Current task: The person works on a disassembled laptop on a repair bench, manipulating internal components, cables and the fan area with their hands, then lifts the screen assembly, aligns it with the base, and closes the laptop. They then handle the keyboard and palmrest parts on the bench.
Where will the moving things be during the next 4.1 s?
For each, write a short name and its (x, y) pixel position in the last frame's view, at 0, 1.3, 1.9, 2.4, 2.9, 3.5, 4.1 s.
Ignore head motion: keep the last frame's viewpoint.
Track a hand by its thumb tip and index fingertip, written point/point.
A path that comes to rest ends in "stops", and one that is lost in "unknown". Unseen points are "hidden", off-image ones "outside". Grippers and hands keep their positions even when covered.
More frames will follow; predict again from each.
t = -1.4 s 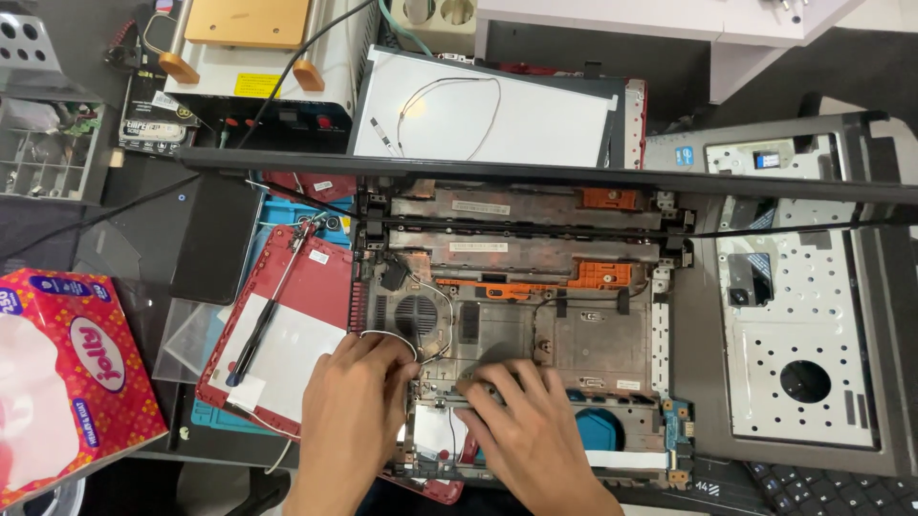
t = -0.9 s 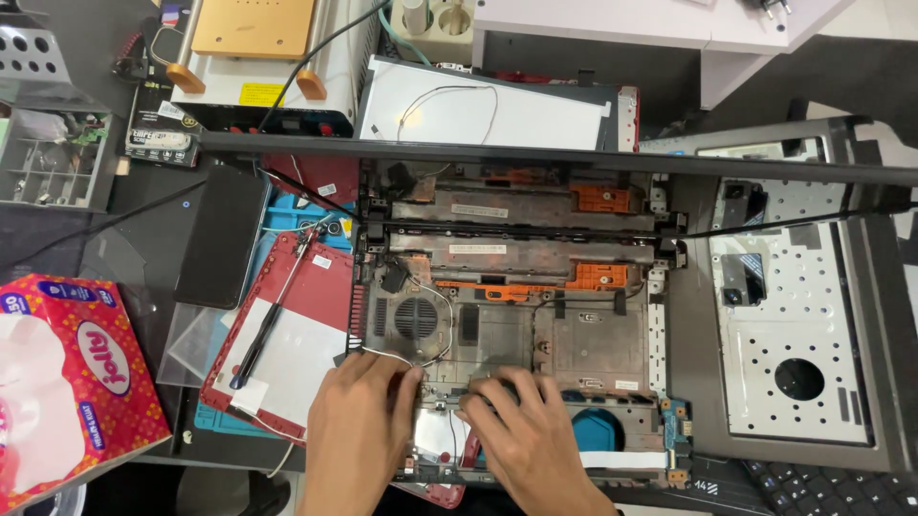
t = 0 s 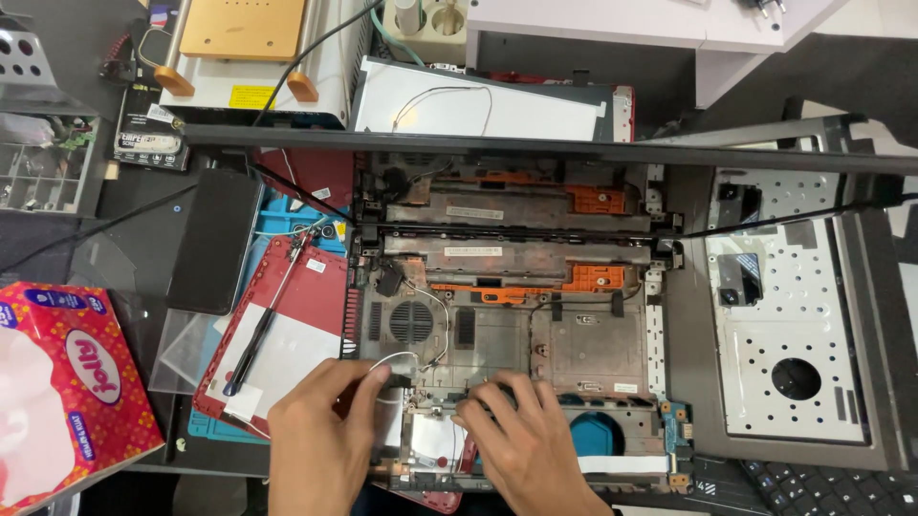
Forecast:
left hand: (376, 370)/(370, 368) (411, 390)/(405, 360) (412, 388)/(408, 379) (416, 407)/(420, 380) (408, 400)/(410, 384) (417, 396)/(408, 385) (410, 384)/(403, 376)
right hand: (466, 425)/(466, 414) (467, 427)/(469, 411) (468, 428)/(472, 416) (464, 428)/(470, 414) (465, 432)/(469, 415) (466, 433)/(468, 414) (487, 442)/(446, 385)

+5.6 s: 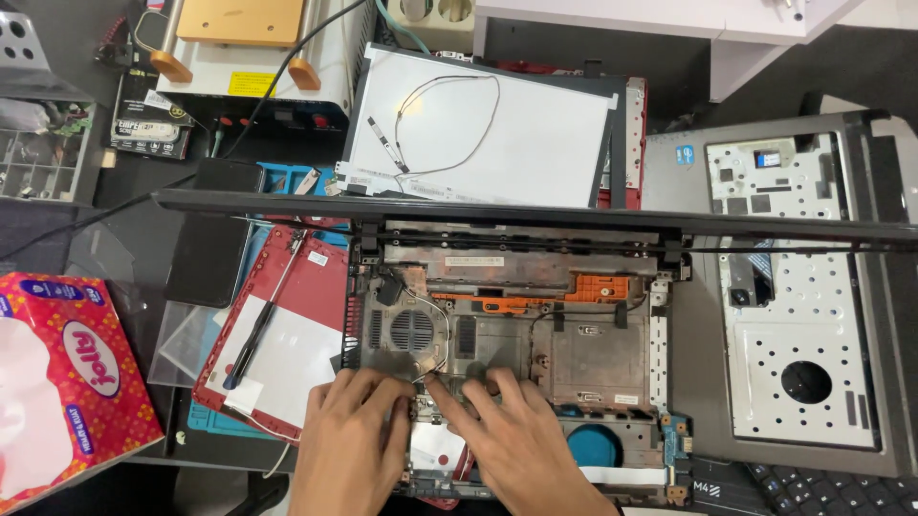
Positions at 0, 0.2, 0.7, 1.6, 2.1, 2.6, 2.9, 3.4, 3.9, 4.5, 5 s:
open laptop chassis with screen: (514, 317) (514, 317) (513, 322) (515, 323) (513, 324) (519, 329) (516, 324) (524, 304) (522, 290) stops
thin white antenna cable: (438, 365) (438, 365) (438, 369) (439, 369) (438, 371) (442, 399) stops
left hand: (399, 411)/(408, 389) (399, 417)/(406, 383) (387, 422)/(398, 378) (382, 413)/(388, 383) (384, 453)/(408, 393) (335, 267)/(323, 246) (334, 234)/(339, 232) (325, 173)/(331, 215) (316, 152)/(340, 185) (345, 201)/(331, 168) (345, 208)/(326, 186)
right hand: (481, 443)/(436, 376) (482, 439)/(438, 377) (477, 441)/(432, 387) (462, 430)/(430, 382) (458, 435)/(443, 381) (787, 268)/(783, 256) (782, 261)/(718, 228) (821, 184)/(741, 232) (840, 151)/(752, 145) (760, 182)/(770, 138) (738, 218)/(772, 147)

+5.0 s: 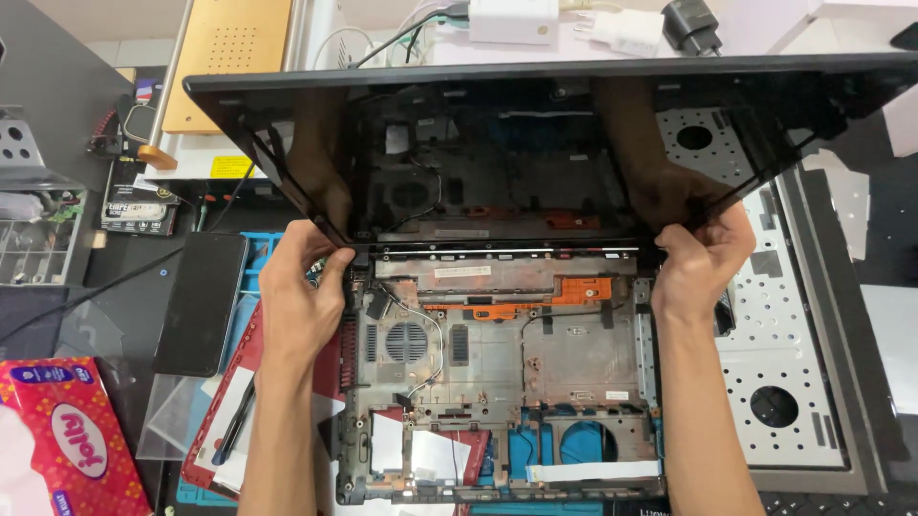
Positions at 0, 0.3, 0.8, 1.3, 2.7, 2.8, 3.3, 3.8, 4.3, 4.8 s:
left hand: (346, 249)/(332, 230) (353, 267)/(337, 225) (360, 272)/(329, 247) (363, 268)/(334, 231) (355, 256)/(337, 242) (338, 248)/(329, 242) (342, 244)/(330, 228) (346, 242)/(339, 229) (353, 261)/(339, 242) (347, 256)/(337, 237)
right hand: (665, 235)/(677, 178) (668, 236)/(678, 185) (675, 241)/(691, 179) (671, 242)/(689, 175) (661, 254)/(669, 224) (659, 252)/(665, 227) (656, 247)/(663, 233) (656, 246)/(665, 235) (640, 229)/(686, 179) (649, 238)/(686, 202)

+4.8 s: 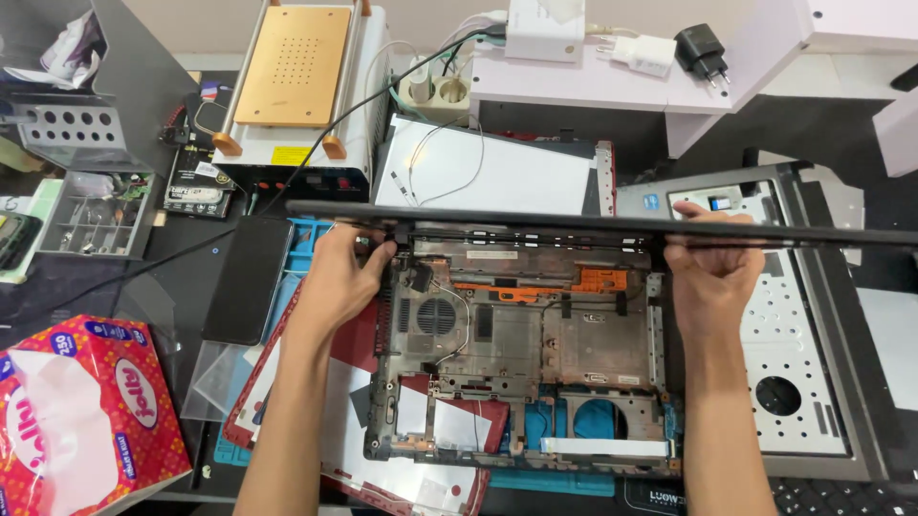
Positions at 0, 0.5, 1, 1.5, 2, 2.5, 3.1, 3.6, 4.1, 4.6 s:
right hand: (672, 248)/(709, 216) (663, 233)/(689, 205) (660, 218)/(692, 189) (664, 215)/(690, 194) (666, 218)/(692, 190) (662, 209)/(682, 192) (660, 201)/(682, 196) (661, 205)/(692, 189) (670, 215)/(689, 198) (677, 227)/(696, 192)

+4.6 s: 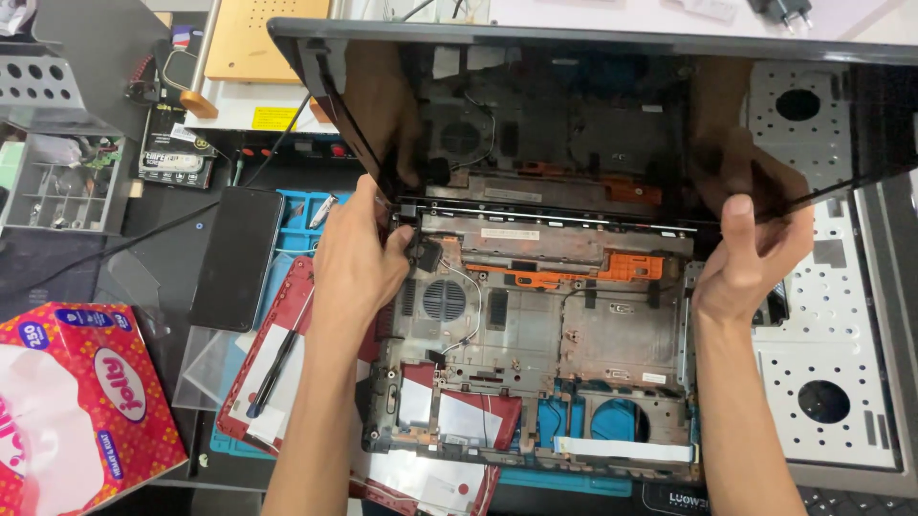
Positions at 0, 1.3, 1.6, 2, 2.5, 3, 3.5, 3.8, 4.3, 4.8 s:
right hand: (737, 199)/(761, 156) (829, 219)/(802, 163) (838, 200)/(772, 156) (828, 189)/(768, 220) (825, 178)/(759, 215) (822, 169)/(743, 161) (831, 174)/(743, 149) (824, 180)/(760, 145) (800, 182)/(797, 134) (796, 194)/(825, 143)

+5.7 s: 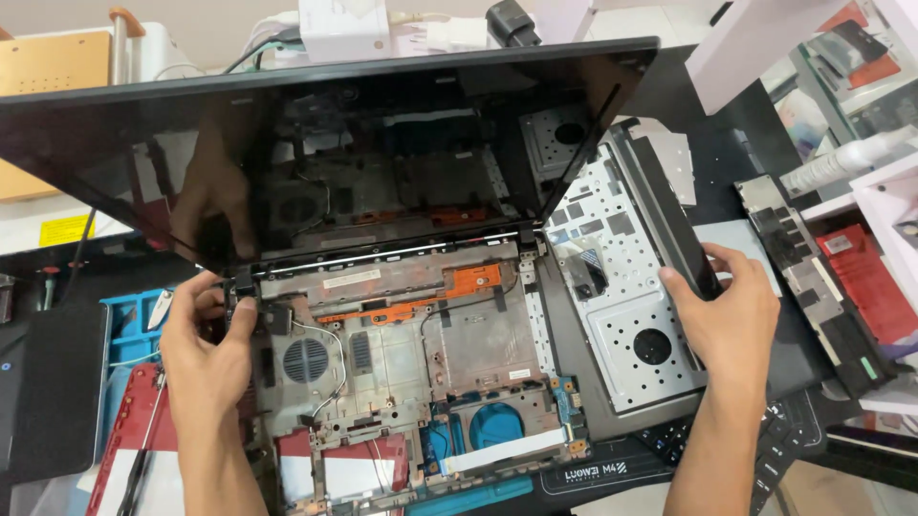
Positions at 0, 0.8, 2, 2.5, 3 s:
grey palmrest with perforated metal plate: (620, 280) (640, 279) (635, 276) (646, 275) (643, 268)
right hand: (663, 274)/(704, 248) (686, 273)/(729, 240) (707, 277)/(734, 248) (700, 266)/(746, 240) (691, 247)/(733, 232)

